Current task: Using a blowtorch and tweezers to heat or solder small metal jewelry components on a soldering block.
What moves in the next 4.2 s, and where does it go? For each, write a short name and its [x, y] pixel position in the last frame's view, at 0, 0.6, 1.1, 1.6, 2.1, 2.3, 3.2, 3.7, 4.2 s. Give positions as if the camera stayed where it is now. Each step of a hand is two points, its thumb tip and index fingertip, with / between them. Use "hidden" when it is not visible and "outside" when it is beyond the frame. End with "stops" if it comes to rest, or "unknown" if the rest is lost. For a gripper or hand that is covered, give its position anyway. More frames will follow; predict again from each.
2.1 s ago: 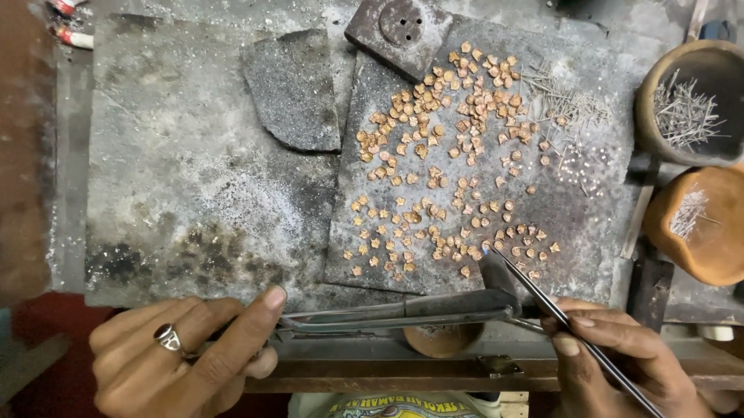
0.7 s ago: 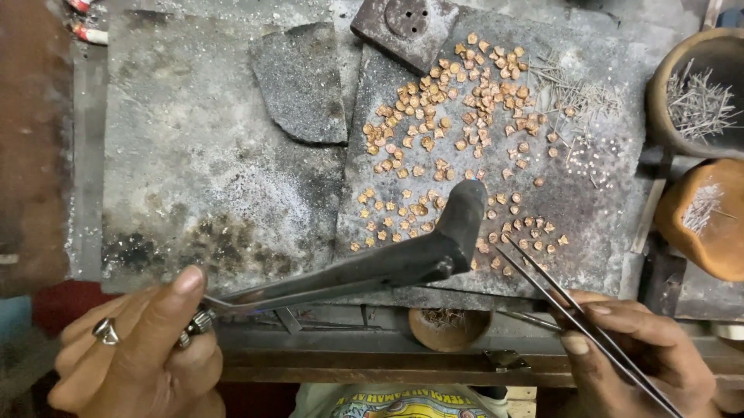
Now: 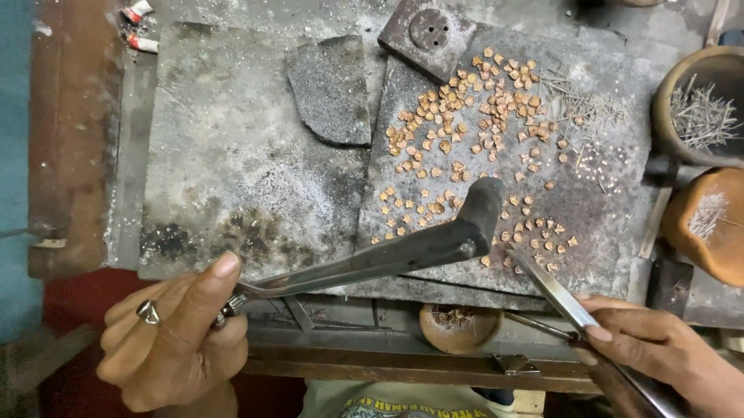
long steel tweezers: [591, 329] [604, 338] [564, 339] [601, 327] [605, 334] [590, 335] [602, 336] [588, 321] [599, 340]
left hand: [241, 320]/[219, 265] [247, 321]/[228, 266] [249, 320]/[233, 264] [246, 322]/[232, 264] [249, 321]/[235, 264] [249, 319]/[236, 265] [249, 321]/[236, 263] [247, 317]/[237, 261] [240, 322]/[231, 264]
right hand: [590, 336]/[579, 361] [575, 332]/[583, 311] [566, 375]/[545, 344] [572, 315]/[576, 295] [561, 313]/[560, 292] [561, 330]/[543, 303] [558, 322]/[562, 298] [580, 343]/[574, 307] [553, 320]/[548, 294]

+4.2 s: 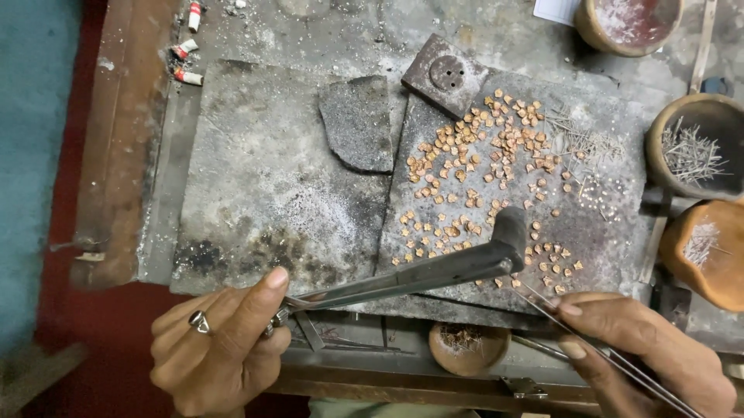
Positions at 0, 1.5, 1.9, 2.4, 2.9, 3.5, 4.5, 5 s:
metal blowtorch: [413, 276] [415, 275] [415, 273] [415, 274] [417, 274] [417, 278] [416, 267] [494, 238]
long steel tweezers: [610, 356] [656, 321] [648, 324] [649, 323] [649, 321] [652, 327] [723, 331] [729, 314]
left hand: [285, 330]/[277, 277] [288, 320]/[285, 273] [291, 323]/[285, 272] [290, 323]/[287, 273] [291, 323]/[285, 272] [290, 325]/[286, 276] [313, 374]/[308, 262] [338, 267]/[374, 228]
right hand: [566, 338]/[561, 313] [643, 318]/[657, 305] [621, 312]/[626, 296] [627, 306]/[628, 295] [645, 314]/[650, 304] [607, 313]/[618, 294] [712, 325]/[733, 321] [712, 306]/[734, 304]

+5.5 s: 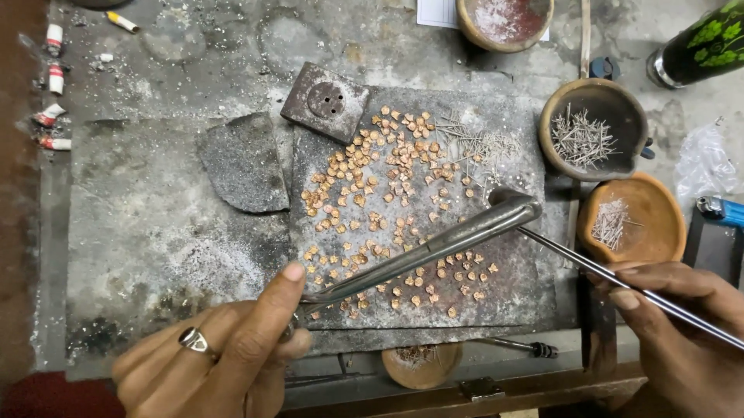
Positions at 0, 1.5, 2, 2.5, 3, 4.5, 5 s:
metal blowtorch: [418, 257] [438, 262] [441, 258] [433, 258] [433, 258] [363, 337] [366, 339]
long steel tweezers: [637, 291] [631, 304] [628, 299] [620, 296] [618, 295] [563, 340] [556, 335]
left hand: [274, 302]/[298, 271] [347, 314]/[348, 270] [353, 299]/[352, 266] [348, 301]/[344, 266] [344, 300]/[345, 267] [228, 347]/[242, 330] [231, 349]/[246, 336]
right hand: [618, 285]/[631, 283] [592, 276]/[612, 280] [595, 279]/[613, 280] [581, 270]/[600, 272] [580, 273]/[600, 273] [563, 350]/[569, 337] [556, 342]/[564, 337]

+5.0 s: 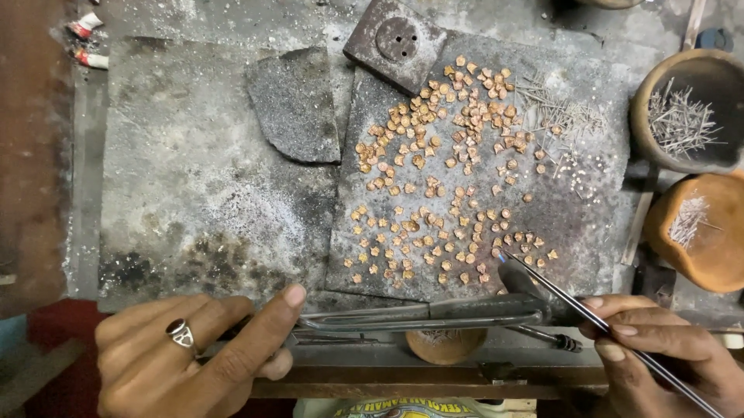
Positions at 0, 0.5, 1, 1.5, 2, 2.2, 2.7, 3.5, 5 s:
metal blowtorch: [424, 315] [428, 317] [429, 315] [428, 312] [421, 307] [396, 278] [357, 266] [393, 277] [570, 262]
long steel tweezers: [611, 334] [611, 333] [610, 331] [610, 331] [613, 333] [616, 333] [620, 348] [702, 288] [712, 324]
left hand: [277, 306]/[297, 294] [282, 307]/[301, 295] [286, 309]/[302, 294] [294, 311]/[303, 292] [253, 298]/[288, 285] [236, 306]/[237, 273] [205, 309]/[195, 259] [249, 341]/[238, 264] [447, 287]/[451, 253]
right hand: [611, 341]/[621, 338] [614, 339]/[622, 337] [614, 335]/[620, 335] [613, 335]/[621, 334] [611, 340]/[622, 334] [611, 341]/[620, 335] [610, 357]/[618, 337] [688, 295]/[717, 288] [677, 301]/[698, 303]

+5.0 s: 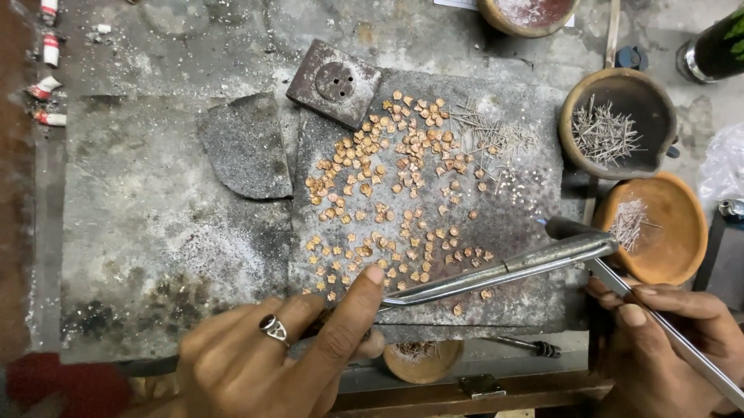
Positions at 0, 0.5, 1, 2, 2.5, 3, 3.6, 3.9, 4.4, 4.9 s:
metal blowtorch: [488, 276] [495, 271] [492, 269] [447, 272] [333, 335] [350, 354] [353, 352] stops
long steel tweezers: [657, 319] [653, 315] [652, 313] [642, 315] [561, 352] [557, 348] stops
left hand: [384, 309]/[380, 277] [399, 314]/[393, 273] [395, 312]/[394, 271] [325, 308]/[309, 284] [193, 352]/[202, 332] [216, 362]/[226, 343] [220, 363]/[231, 342] [218, 356]/[232, 340] [225, 361]/[235, 339] [222, 362]/[235, 338]
right hand: [624, 300]/[643, 301] [623, 300]/[644, 298] [626, 305]/[643, 299] [636, 324]/[643, 310] [565, 368]/[567, 347] [555, 360]/[562, 348] stops

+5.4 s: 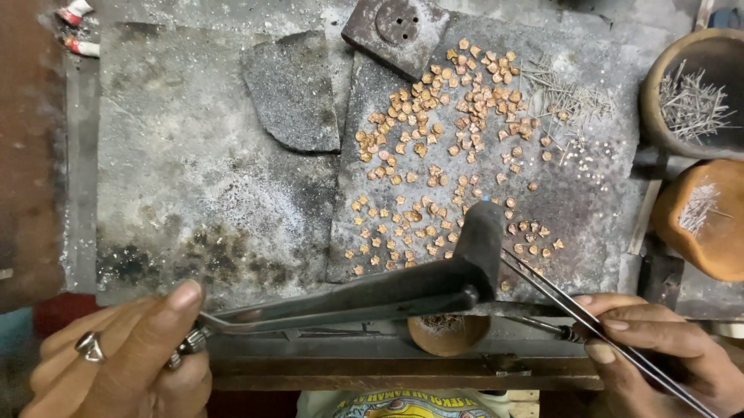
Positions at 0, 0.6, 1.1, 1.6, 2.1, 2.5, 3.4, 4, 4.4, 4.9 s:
metal blowtorch: [360, 300] [317, 256] [410, 209] [417, 207] [433, 237] [477, 259] [466, 248] [454, 243] [443, 240] [429, 235]
long steel tweezers: [604, 332] [719, 328] [720, 267] [726, 263] [726, 326] [717, 333] [684, 319] [693, 301] [690, 290] [678, 287]
left hand: [192, 321]/[188, 276] [169, 271]/[176, 264] [229, 292]/[249, 218] [274, 312]/[271, 235] [256, 281]/[280, 234] [304, 271]/[333, 244] [303, 268]/[325, 240] [286, 267]/[307, 238] [266, 279]/[307, 240] [265, 275]/[302, 238]
right hand: [595, 342]/[611, 330] [711, 330]/[738, 327] [696, 250]/[725, 249] [673, 235]/[702, 227] [722, 335]/[739, 318] [693, 327]/[705, 317] [670, 323]/[692, 324] [664, 285]/[689, 284] [655, 275]/[683, 268] [637, 274]/[668, 261]

